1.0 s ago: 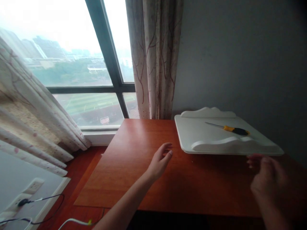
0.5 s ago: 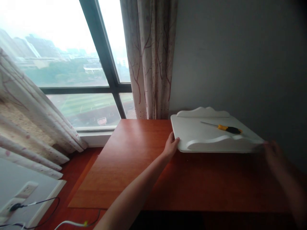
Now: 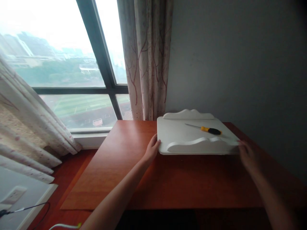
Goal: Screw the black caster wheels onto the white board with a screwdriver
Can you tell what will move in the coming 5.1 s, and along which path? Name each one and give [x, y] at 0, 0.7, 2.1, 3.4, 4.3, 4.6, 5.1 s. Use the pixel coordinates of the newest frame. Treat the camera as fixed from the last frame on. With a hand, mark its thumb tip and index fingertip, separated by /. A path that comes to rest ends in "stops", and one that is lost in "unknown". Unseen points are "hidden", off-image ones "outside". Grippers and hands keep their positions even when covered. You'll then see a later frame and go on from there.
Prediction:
white board with black casters: [195, 134] [175, 148] [165, 153] [165, 153] [164, 144] [164, 147] [165, 151]
yellow and black screwdriver: [206, 129] [206, 129] [179, 146] [220, 154] [222, 166] [222, 166] hidden
left hand: [162, 140]/[162, 134] [130, 155]/[131, 147] [114, 161]/[115, 152] [115, 159]/[117, 151] [117, 143]/[118, 139] unknown
right hand: [242, 144]/[237, 142] [225, 166]/[221, 158] [181, 147]/[179, 147] [218, 150]/[218, 152] [210, 141]/[209, 142] unknown

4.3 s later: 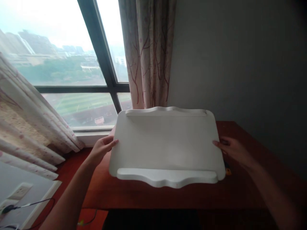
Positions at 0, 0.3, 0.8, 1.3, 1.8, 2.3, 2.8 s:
white board with black casters: [166, 144] [167, 147] [167, 151] [165, 151] [164, 146] stops
yellow and black screwdriver: [226, 168] [226, 168] hidden hidden hidden hidden [223, 159]
small dark screw: hidden hidden [208, 174] [203, 176] [199, 169] stops

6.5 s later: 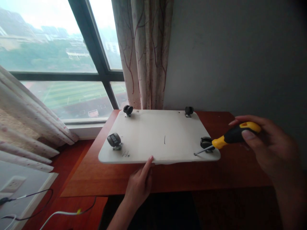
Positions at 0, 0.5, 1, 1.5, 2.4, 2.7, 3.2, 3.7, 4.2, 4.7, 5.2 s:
yellow and black screwdriver: [226, 139] [223, 138] [221, 137] [219, 136] [219, 135] [220, 138] [221, 139] [222, 139] [221, 137] [222, 138] [224, 141]
left hand: [149, 173]/[151, 157] [149, 173]/[151, 157] [149, 173]/[151, 157] [149, 173]/[152, 157] [197, 168]/[191, 152] [200, 166]/[195, 153] [201, 167]/[195, 153] [201, 167]/[196, 153] [199, 167]/[195, 153] [202, 167]/[195, 152] [199, 167]/[197, 153]
right hand: [239, 130]/[236, 119] [229, 132]/[229, 119] [230, 130]/[228, 112] [227, 131]/[228, 108] [224, 129]/[218, 112] [222, 130]/[218, 121] [229, 134]/[218, 125] [227, 132]/[216, 124] [226, 131]/[218, 116] [227, 133]/[220, 122] [231, 134]/[222, 128]

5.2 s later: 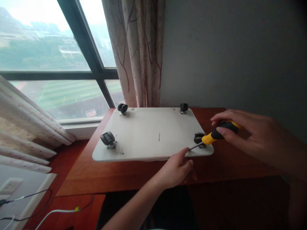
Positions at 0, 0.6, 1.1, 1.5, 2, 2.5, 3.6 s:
left hand: [193, 162]/[191, 148] [193, 161]/[190, 148] [194, 161]/[191, 150] [189, 157]/[189, 149] [192, 170]/[189, 149] [190, 164]/[190, 149] [191, 167]/[189, 150]
right hand: [220, 129]/[212, 123] [218, 129]/[213, 120] [216, 128]/[218, 123] [217, 125]/[221, 119] [219, 129]/[218, 117] [221, 130]/[217, 117] [221, 125]/[221, 113]

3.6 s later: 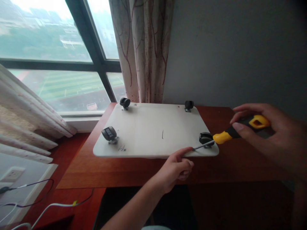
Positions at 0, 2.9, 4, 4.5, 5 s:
yellow and black screwdriver: [228, 135] hidden hidden hidden [225, 170]
small dark screw: [194, 149] hidden hidden hidden [164, 171]
left hand: [196, 168]/[194, 149] [196, 152]/[193, 147] [196, 148]/[191, 150] [197, 146]/[191, 148] [164, 172]/[166, 172]

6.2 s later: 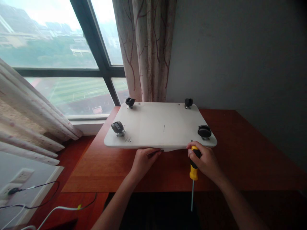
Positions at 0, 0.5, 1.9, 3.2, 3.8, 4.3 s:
yellow and black screwdriver: [194, 172] [207, 176] [178, 100] [188, 87] stops
small dark screw: [162, 150] hidden [166, 160] stops
left hand: [159, 153]/[161, 152] [166, 165]/[169, 165] [133, 152]/[137, 147] [151, 152]/[154, 148] stops
right hand: [190, 151]/[188, 151] [203, 149]/[200, 148] [182, 87]/[185, 83] [186, 78]/[192, 76] [185, 77]/[194, 78] [184, 79]/[193, 79]

